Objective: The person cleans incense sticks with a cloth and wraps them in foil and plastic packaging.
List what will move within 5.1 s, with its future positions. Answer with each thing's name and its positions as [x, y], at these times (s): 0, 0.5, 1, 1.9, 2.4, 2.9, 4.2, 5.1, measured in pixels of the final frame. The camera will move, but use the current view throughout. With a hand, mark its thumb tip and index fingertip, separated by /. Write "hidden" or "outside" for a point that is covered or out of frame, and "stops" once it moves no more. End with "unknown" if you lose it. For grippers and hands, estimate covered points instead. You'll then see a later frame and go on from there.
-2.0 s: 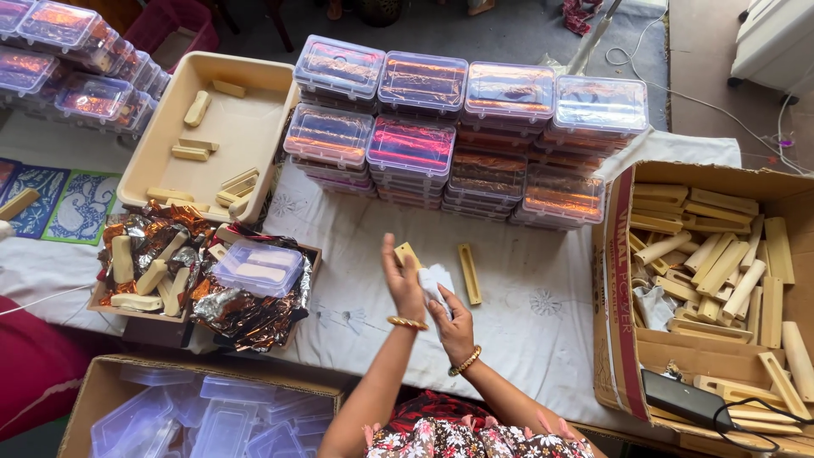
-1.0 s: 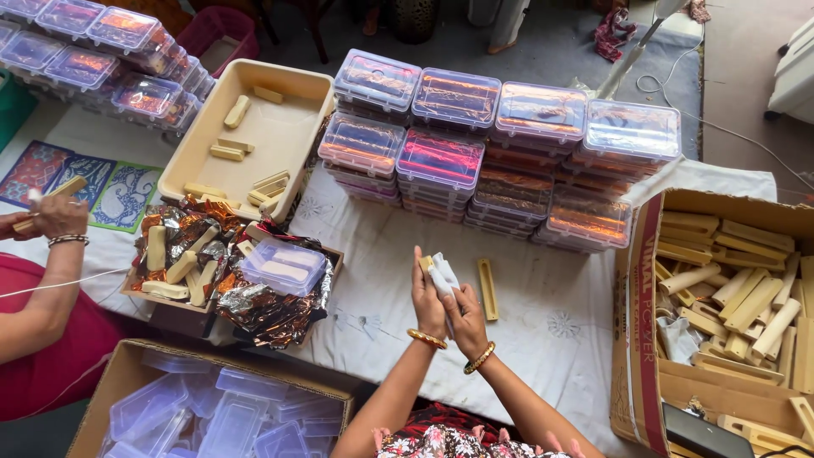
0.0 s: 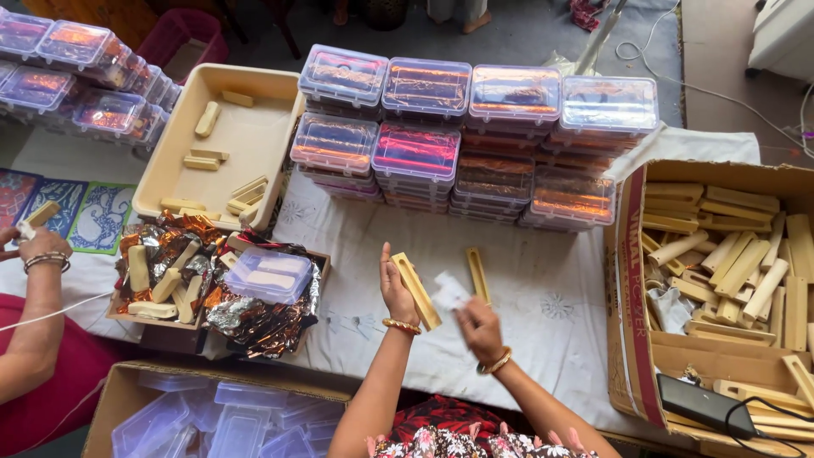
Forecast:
white wiping cloth: [450, 291] [459, 291] [502, 261] [517, 273] stops
grooved beige bar: [416, 291] [427, 291] [433, 307] [435, 297] [440, 297] [451, 296] [443, 292] [447, 289]
grooved beige bar: [478, 276] [478, 276] [478, 276] [444, 294] [443, 301] [451, 301] [443, 286] [446, 281]
left hand: [388, 261]/[386, 244] [394, 280]/[396, 267] [409, 283]/[422, 279] [420, 287]/[416, 286] [422, 285]/[420, 274] [426, 300]/[426, 283] [343, 289]/[343, 277] [256, 232]/[257, 234]
right hand: [455, 311]/[456, 308] [455, 310]/[455, 293] [506, 266]/[504, 268] [445, 306]/[444, 286] [456, 317]/[450, 289] [477, 310]/[474, 287] [451, 310]/[443, 278] [374, 302]/[362, 285]

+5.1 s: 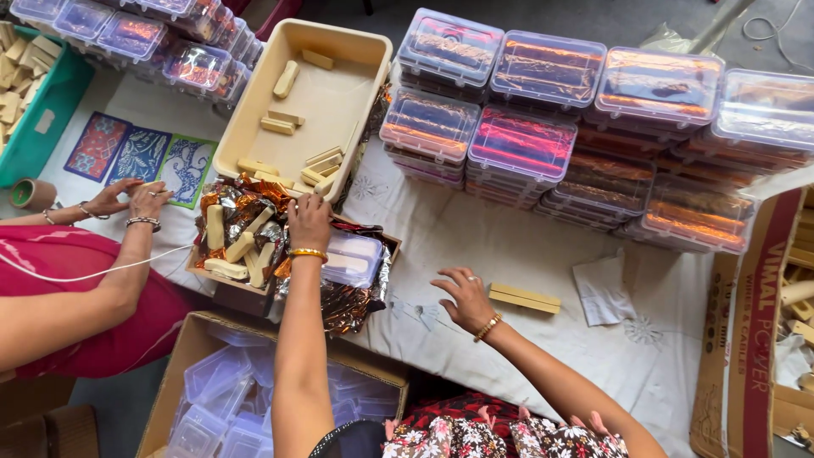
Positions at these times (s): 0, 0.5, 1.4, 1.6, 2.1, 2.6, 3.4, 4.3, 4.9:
grooved beige bar: [524, 302] [524, 302] [524, 302] [524, 302] [524, 302] [524, 302] hidden hidden [581, 288]
grooved beige bar: [525, 294] [525, 294] [525, 294] [525, 294] [525, 294] [525, 294] hidden hidden [589, 284]
red and silver foil sheet: hidden [344, 221] [354, 221] [356, 224] [346, 224] [351, 224] [536, 304] [509, 267] [523, 284]
left hand: [327, 209]/[327, 211] [328, 221]/[328, 220] [354, 238]/[341, 203] [348, 239]/[342, 205] [353, 251]/[364, 238] [356, 249]/[361, 242] [512, 283]/[509, 281] [477, 289]/[491, 281] [490, 302]/[513, 289]
right hand: [442, 302]/[433, 283] [349, 251]/[331, 230] [378, 228]/[370, 220] [379, 232]/[370, 226] [377, 235]/[370, 229] [380, 234]/[374, 222] [568, 279]/[573, 270] [544, 319]/[539, 295] [582, 313]/[598, 290]

